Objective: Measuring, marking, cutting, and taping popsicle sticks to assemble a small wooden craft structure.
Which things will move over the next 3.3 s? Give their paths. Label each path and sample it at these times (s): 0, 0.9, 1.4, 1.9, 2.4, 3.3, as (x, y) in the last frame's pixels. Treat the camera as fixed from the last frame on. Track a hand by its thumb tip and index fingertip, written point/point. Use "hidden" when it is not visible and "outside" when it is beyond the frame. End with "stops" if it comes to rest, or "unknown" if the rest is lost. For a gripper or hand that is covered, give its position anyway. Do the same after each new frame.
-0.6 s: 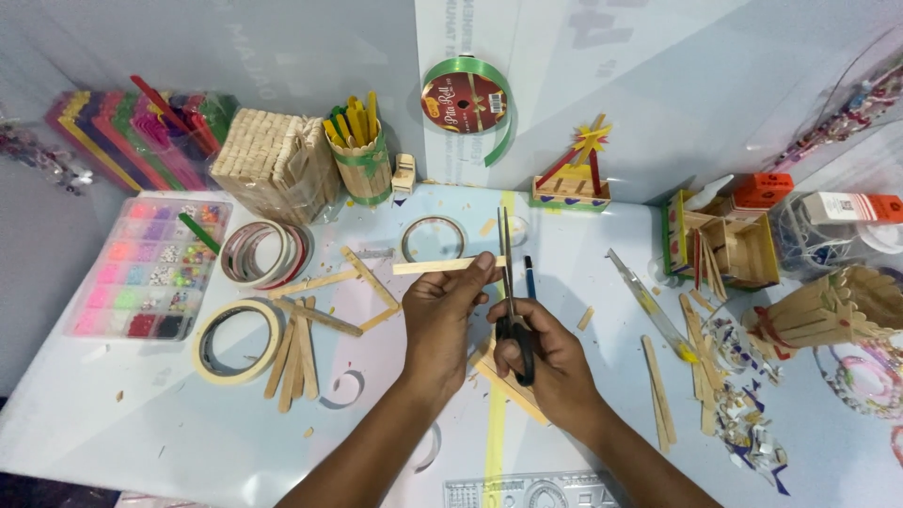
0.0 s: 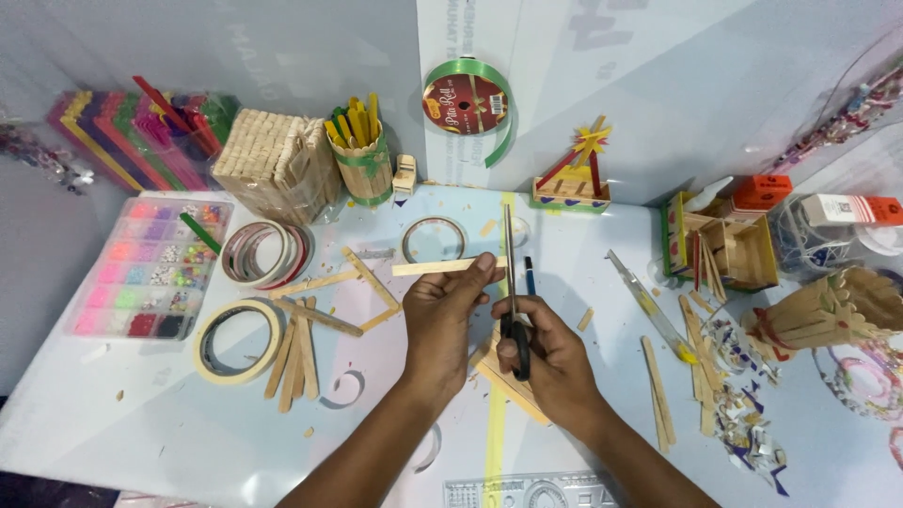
black-handled scissors: (512, 308) (556, 275) (574, 274) (542, 289) (532, 294) (596, 251)
plain wooden popsicle stick: (446, 265) (467, 235) (474, 260) hidden hidden (466, 301)
left hand: (488, 259)/(489, 269) (500, 267)/(497, 270) (455, 302)/(455, 284) (513, 300)/(511, 281) (492, 291)/(496, 292) (409, 236)/(416, 252)
right hand: (502, 342)/(496, 313) (561, 305)/(576, 249) (568, 296)/(597, 244) (553, 312)/(559, 261) (545, 318)/(544, 270) (595, 290)/(620, 237)

